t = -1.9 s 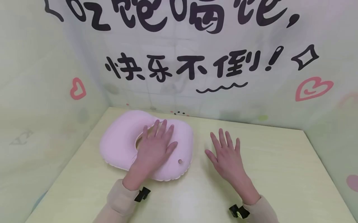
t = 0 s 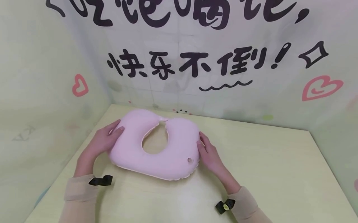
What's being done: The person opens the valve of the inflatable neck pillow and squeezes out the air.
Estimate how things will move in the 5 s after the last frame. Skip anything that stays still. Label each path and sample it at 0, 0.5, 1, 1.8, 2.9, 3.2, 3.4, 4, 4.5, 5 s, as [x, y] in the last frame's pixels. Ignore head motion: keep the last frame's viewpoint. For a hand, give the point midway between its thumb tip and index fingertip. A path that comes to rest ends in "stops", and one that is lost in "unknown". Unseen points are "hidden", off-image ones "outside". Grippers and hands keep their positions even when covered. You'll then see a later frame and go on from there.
pink inflatable neck pillow: [154, 156] [165, 158] [176, 162] [190, 163] [202, 166] stops
left hand: [117, 123] [126, 130] [135, 134] [149, 137] unknown
right hand: [194, 136] [204, 135] [214, 136] [226, 136] [240, 140] [243, 140] [247, 140] [247, 147] [246, 158] [250, 164]

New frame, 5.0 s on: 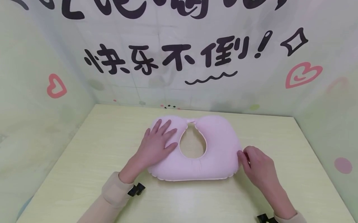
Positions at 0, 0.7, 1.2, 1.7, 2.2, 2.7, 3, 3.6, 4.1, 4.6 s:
right hand: [237, 156] [236, 154] [237, 153] [238, 152] [242, 150] [241, 152] [238, 138] [217, 127] [201, 125] [198, 127]

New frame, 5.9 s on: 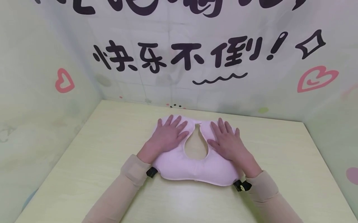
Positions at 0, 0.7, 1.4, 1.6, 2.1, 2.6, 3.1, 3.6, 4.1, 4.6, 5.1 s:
left hand: [182, 126] [184, 112] [183, 123] [183, 123] [183, 123] [182, 123] [176, 122] [178, 122] [180, 129] unknown
right hand: [206, 131] [203, 117] [200, 127] [200, 127] [200, 128] [200, 128] [201, 129] [201, 127] [201, 132] [201, 136] [200, 140]

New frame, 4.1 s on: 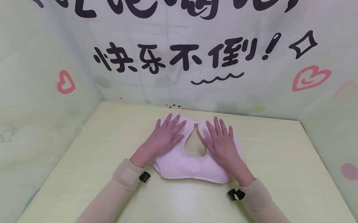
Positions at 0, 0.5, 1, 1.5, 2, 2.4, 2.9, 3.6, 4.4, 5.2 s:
right hand: [200, 131] [199, 135] [199, 139] [200, 139] [199, 140] [207, 134] [200, 141] unknown

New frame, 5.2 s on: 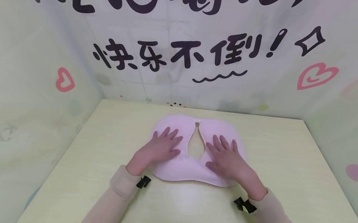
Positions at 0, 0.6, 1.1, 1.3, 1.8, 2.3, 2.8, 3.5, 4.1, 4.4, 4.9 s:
left hand: [177, 143] [178, 119] [182, 120] [184, 124] [183, 126] [182, 126] [182, 125] [190, 122] [185, 137] [184, 138] unknown
right hand: [203, 152] [205, 131] [200, 129] [198, 130] [197, 133] [197, 134] [196, 134] [198, 125] [199, 138] [199, 140] unknown

